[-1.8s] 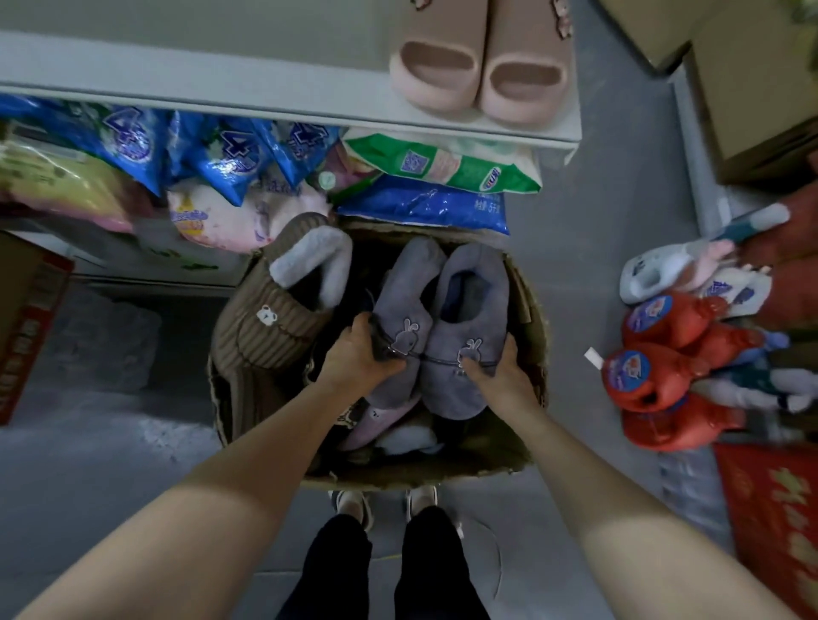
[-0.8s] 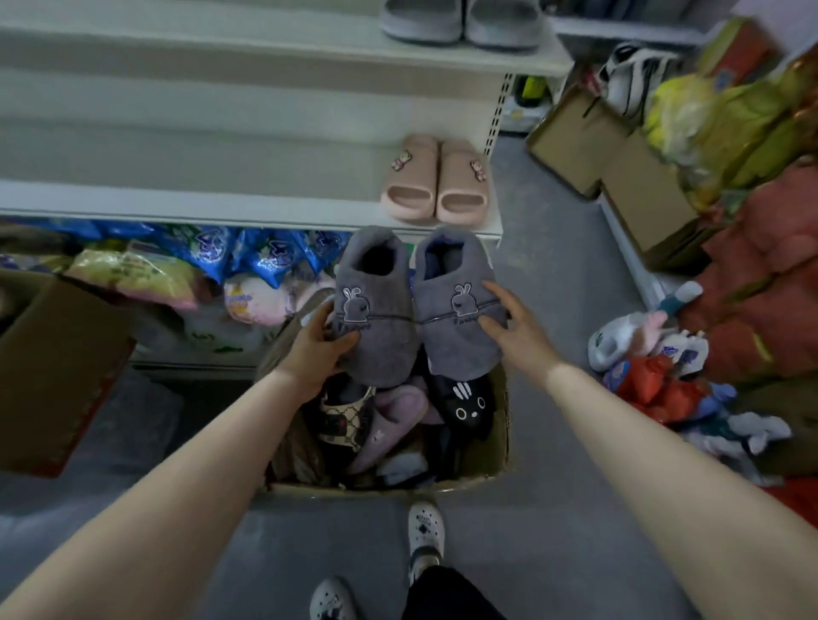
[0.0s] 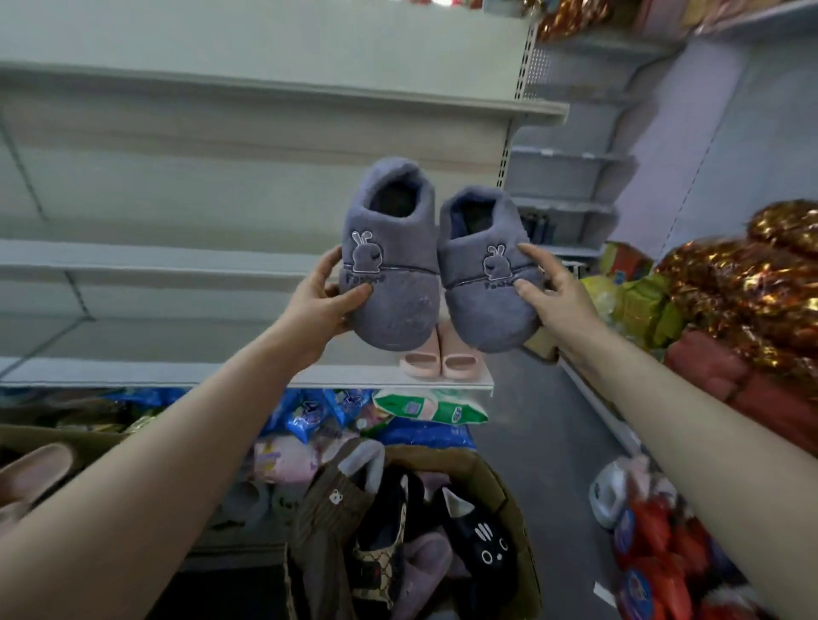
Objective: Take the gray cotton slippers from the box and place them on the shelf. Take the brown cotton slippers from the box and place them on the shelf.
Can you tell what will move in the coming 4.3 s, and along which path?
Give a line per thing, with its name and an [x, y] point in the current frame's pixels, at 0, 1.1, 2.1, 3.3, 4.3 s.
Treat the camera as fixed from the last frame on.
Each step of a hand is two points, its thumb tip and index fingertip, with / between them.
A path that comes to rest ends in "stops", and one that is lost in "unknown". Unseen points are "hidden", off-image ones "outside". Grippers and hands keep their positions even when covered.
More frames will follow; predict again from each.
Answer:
gray cotton slipper with rabbit: [391, 256] [433, 49] [439, 61] hidden hidden
gray cotton slipper with rabbit: [488, 268] [512, 58] [493, 64] hidden hidden
brown ribbed cotton slipper: [326, 582] [326, 582] [326, 582] [326, 582] [326, 600]
left hand: [368, 290]/[351, 251] [425, 33]/[418, 37] [455, 74]/[443, 57] [420, 284]/[421, 268] [325, 549]/[303, 532]
right hand: [518, 285]/[518, 247] [546, 22]/[534, 45] [492, 84]/[500, 62] [483, 291]/[486, 267] [348, 499]/[355, 494]

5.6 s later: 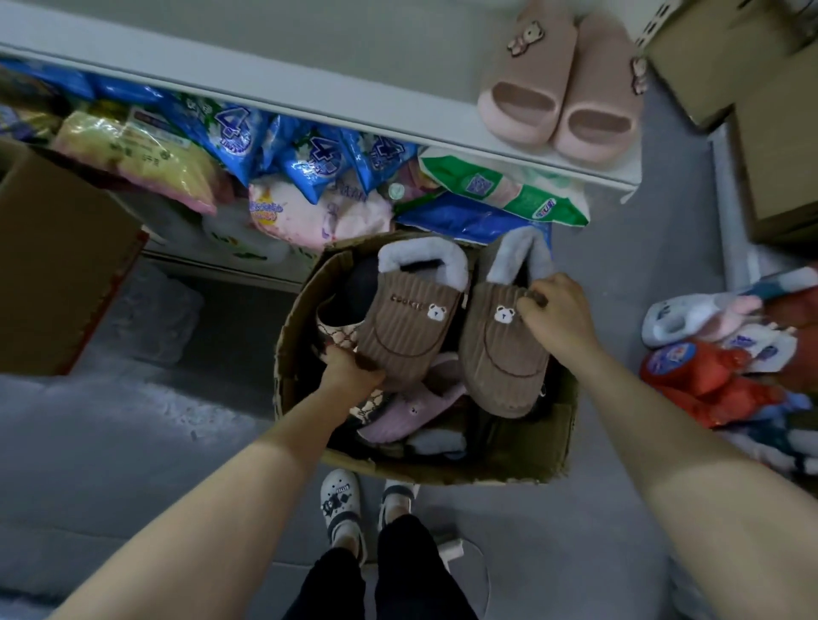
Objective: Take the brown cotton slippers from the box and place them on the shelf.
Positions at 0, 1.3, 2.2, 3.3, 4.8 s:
brown ribbed cotton slipper: [507, 326] [363, 300] [442, 327] hidden hidden
brown ribbed cotton slipper: [409, 313] [257, 253] hidden hidden hidden
left hand: [383, 374]/[349, 358] [265, 299]/[258, 280] [202, 248]/[131, 120] unknown
right hand: [528, 301]/[536, 319] [378, 324]/[425, 295] [525, 231]/[634, 70] unknown

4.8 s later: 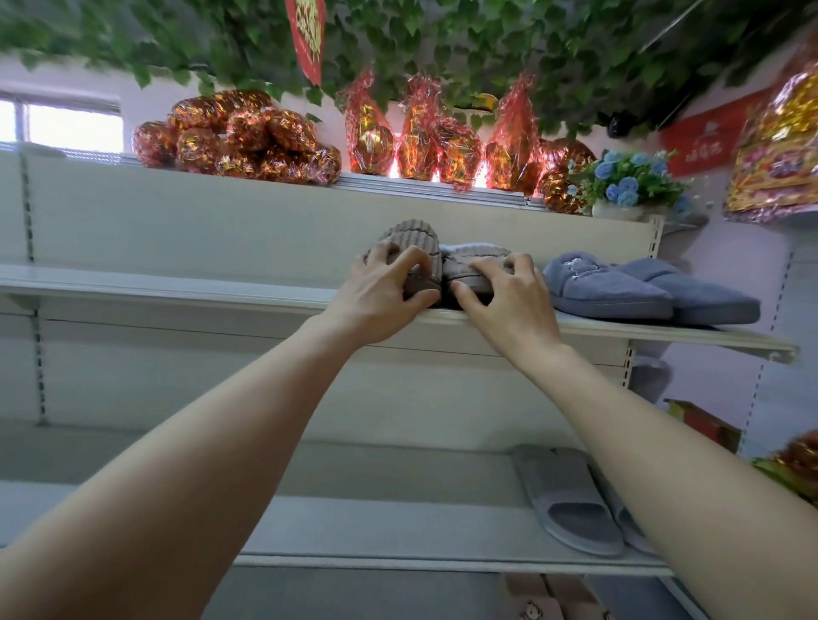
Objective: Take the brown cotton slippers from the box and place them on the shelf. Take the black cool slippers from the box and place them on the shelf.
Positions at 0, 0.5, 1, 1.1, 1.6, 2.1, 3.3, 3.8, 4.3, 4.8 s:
left hand: [435, 291]/[426, 271] [439, 291]/[432, 261] [484, 580]/[478, 537] outside outside outside outside outside outside outside
right hand: [459, 283]/[471, 264] [466, 292]/[476, 265] [598, 596]/[576, 536] outside outside outside outside outside outside outside

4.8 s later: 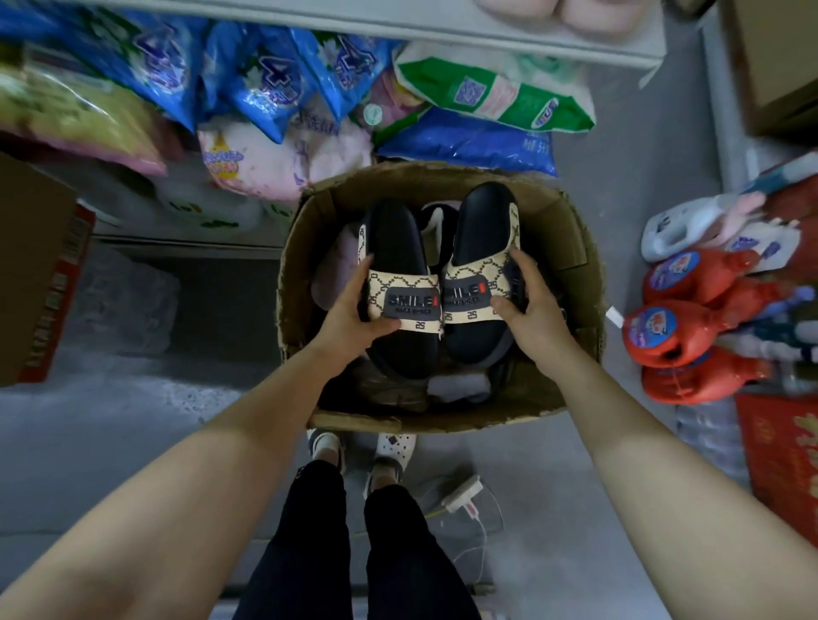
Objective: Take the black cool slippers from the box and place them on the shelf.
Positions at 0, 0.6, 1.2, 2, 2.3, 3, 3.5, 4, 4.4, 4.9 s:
black slide with beige patterned strap: [400, 289] [281, 241] outside hidden hidden hidden hidden hidden hidden hidden
black slide with beige patterned strap: [479, 275] [431, 239] outside hidden hidden hidden hidden hidden hidden hidden
left hand: [397, 328]/[371, 260] [250, 285]/[210, 197] unknown
right hand: [494, 296]/[510, 245] [464, 257]/[470, 191] unknown

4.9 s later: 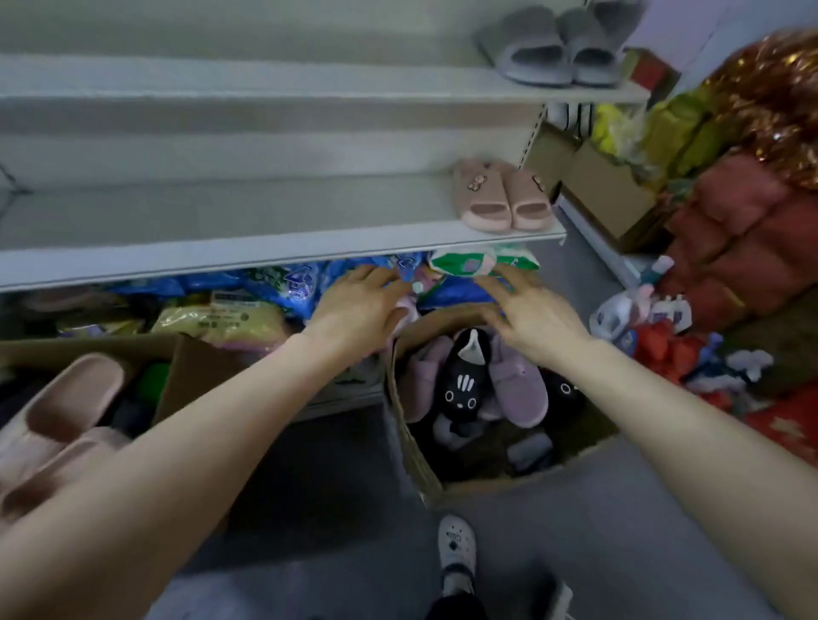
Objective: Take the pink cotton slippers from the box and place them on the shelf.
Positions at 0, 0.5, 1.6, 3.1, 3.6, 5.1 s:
pink ribbed cotton slipper: [424, 377] [424, 377] [486, 362] [307, 326] outside hidden
pink ribbed cotton slipper: [518, 381] [520, 362] [532, 352] [389, 312] [36, 191] hidden
left hand: [401, 310]/[400, 296] [449, 378]/[447, 361] [501, 355]/[497, 322] [286, 366]/[265, 307] outside unknown
right hand: [480, 306]/[479, 278] [533, 371]/[523, 350] [533, 360]/[536, 340] [405, 311]/[419, 270] [108, 193]/[107, 105] unknown

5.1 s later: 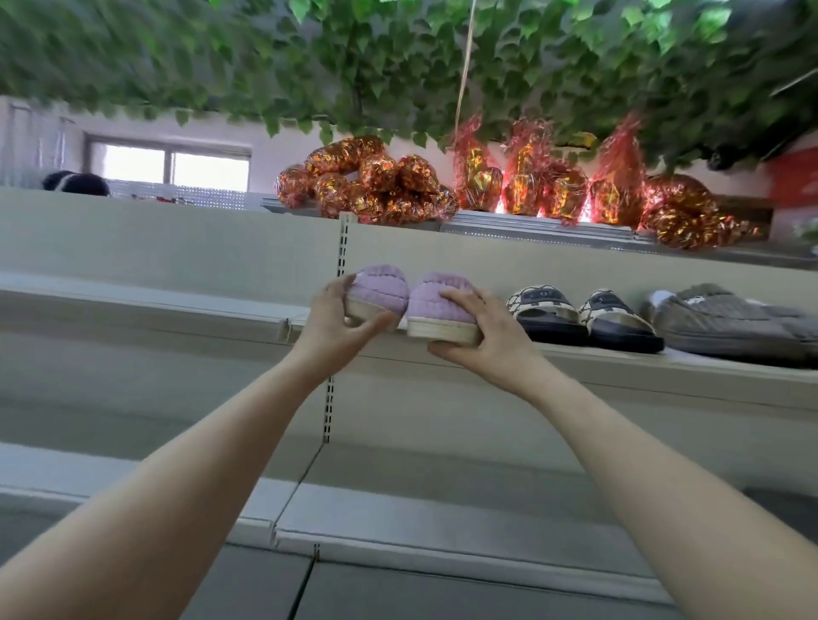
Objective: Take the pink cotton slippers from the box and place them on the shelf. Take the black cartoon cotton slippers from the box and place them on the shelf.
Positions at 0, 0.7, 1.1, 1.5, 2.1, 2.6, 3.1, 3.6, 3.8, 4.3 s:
pink ribbed cotton slipper: [377, 293] [387, 292] [384, 292] [388, 314] hidden hidden hidden hidden hidden hidden
left hand: [394, 315]/[357, 278] [390, 322]/[392, 304] [382, 331]/[397, 305] [459, 453]/[466, 424] outside outside outside outside outside outside
right hand: [428, 351]/[440, 296] [428, 322]/[436, 299] [435, 331]/[440, 301] [532, 467]/[531, 427] outside outside outside outside outside outside

